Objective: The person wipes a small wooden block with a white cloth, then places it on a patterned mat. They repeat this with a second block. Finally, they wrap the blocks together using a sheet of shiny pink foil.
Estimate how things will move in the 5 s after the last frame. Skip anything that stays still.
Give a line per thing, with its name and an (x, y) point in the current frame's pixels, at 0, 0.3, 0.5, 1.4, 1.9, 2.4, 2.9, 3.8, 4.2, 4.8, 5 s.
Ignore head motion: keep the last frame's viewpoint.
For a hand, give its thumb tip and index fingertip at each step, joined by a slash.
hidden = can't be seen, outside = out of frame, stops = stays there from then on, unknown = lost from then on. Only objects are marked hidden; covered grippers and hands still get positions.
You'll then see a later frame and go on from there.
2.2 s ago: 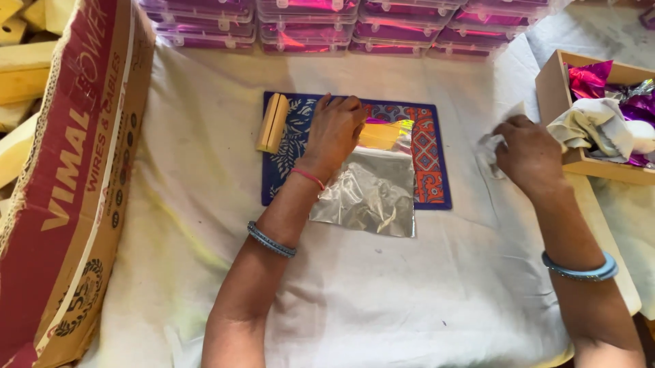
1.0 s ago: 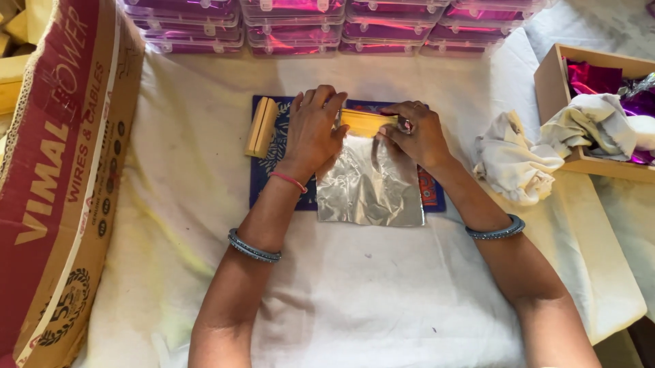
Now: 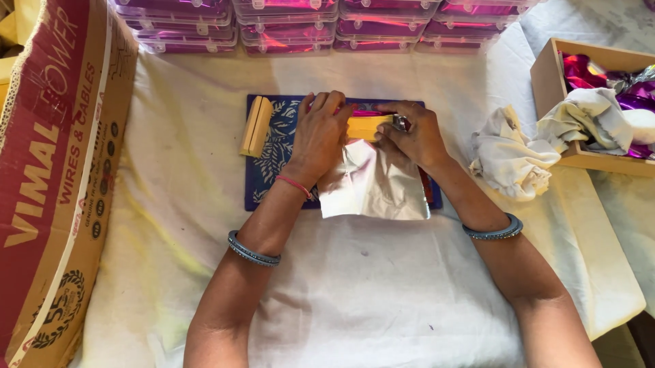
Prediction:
left hand: (345, 131)/(354, 106) (347, 127)/(354, 104) (347, 124)/(355, 106) (348, 125)/(351, 111) (346, 129)/(353, 116) (343, 149)/(351, 129) (353, 137)/(351, 130) (349, 124)/(349, 114) (346, 132)/(350, 115) (345, 127)/(348, 114) (347, 127)/(347, 109)
right hand: (382, 128)/(382, 109) (384, 125)/(384, 119) (386, 123)/(386, 117) (385, 133)/(384, 107) (386, 132)/(391, 119) (395, 111)/(396, 109) (387, 124)/(389, 114) (385, 131)/(389, 114) stops

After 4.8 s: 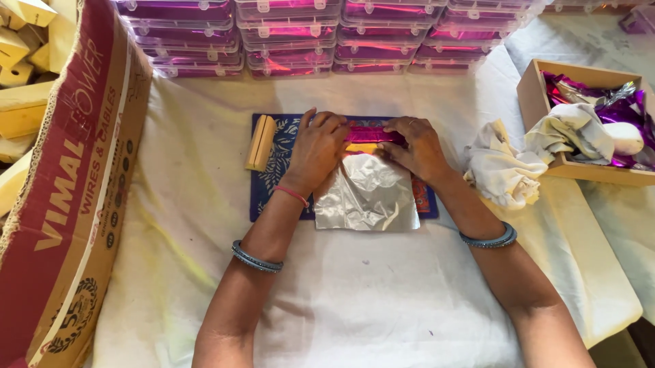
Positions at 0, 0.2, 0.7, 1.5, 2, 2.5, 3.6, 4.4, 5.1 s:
shiny pink and silver foil sheet: (366, 181) (366, 177) (367, 180) (363, 175) (364, 170) (360, 156) (354, 162) stops
left hand: (346, 143)/(348, 130) (347, 142)/(347, 126) (345, 144)/(346, 130) (343, 145)/(352, 104) (343, 146)/(352, 104) (342, 145)/(352, 104) (377, 207)/(384, 169) (363, 203)/(370, 181) (364, 204)/(372, 182)
right hand: (383, 146)/(387, 126) (383, 146)/(389, 128) (383, 145)/(391, 131) (379, 149)/(382, 127) (391, 131)/(388, 115) (376, 142)/(375, 122) (379, 145)/(377, 131) (374, 152)/(374, 141) (374, 152)/(367, 128)

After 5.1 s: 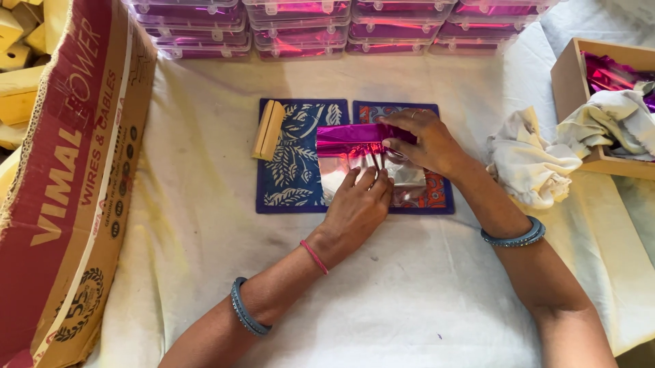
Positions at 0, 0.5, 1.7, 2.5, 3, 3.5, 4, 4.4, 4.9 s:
shiny pink and silver foil sheet: (366, 156) (366, 153) (375, 158) (370, 158) (371, 159) (363, 150) (365, 153) (365, 159) (361, 131)
left hand: (377, 201)/(386, 177) (378, 203)/(388, 182) (351, 149)/(353, 129) (339, 170)/(352, 136) (336, 155)/(348, 139) (339, 139)/(340, 114) (340, 146)/(343, 127) (336, 149)/(342, 132) (386, 198)/(381, 189)
right hand: (388, 145)/(382, 120) (386, 142)/(386, 117) (388, 144)/(389, 133) (388, 159)/(387, 144) (387, 155)/(383, 135) (386, 152)/(385, 133) (382, 154)/(385, 139) (385, 158)/(385, 142) (385, 144)/(392, 137)

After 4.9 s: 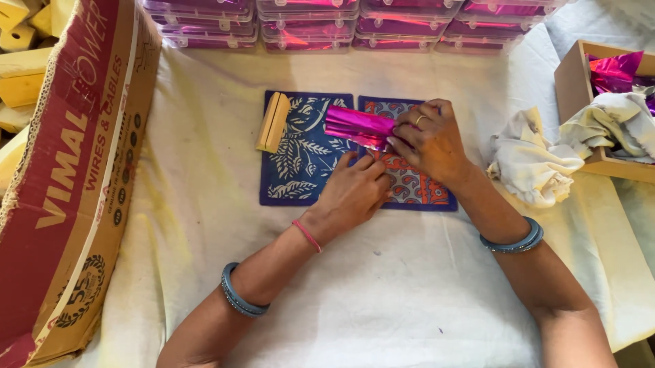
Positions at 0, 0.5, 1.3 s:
shiny pink and silver foil sheet: (365, 128) (369, 133) (384, 93)
right hand: (389, 142)/(396, 135) (386, 145)/(391, 121) (401, 106)/(405, 90)

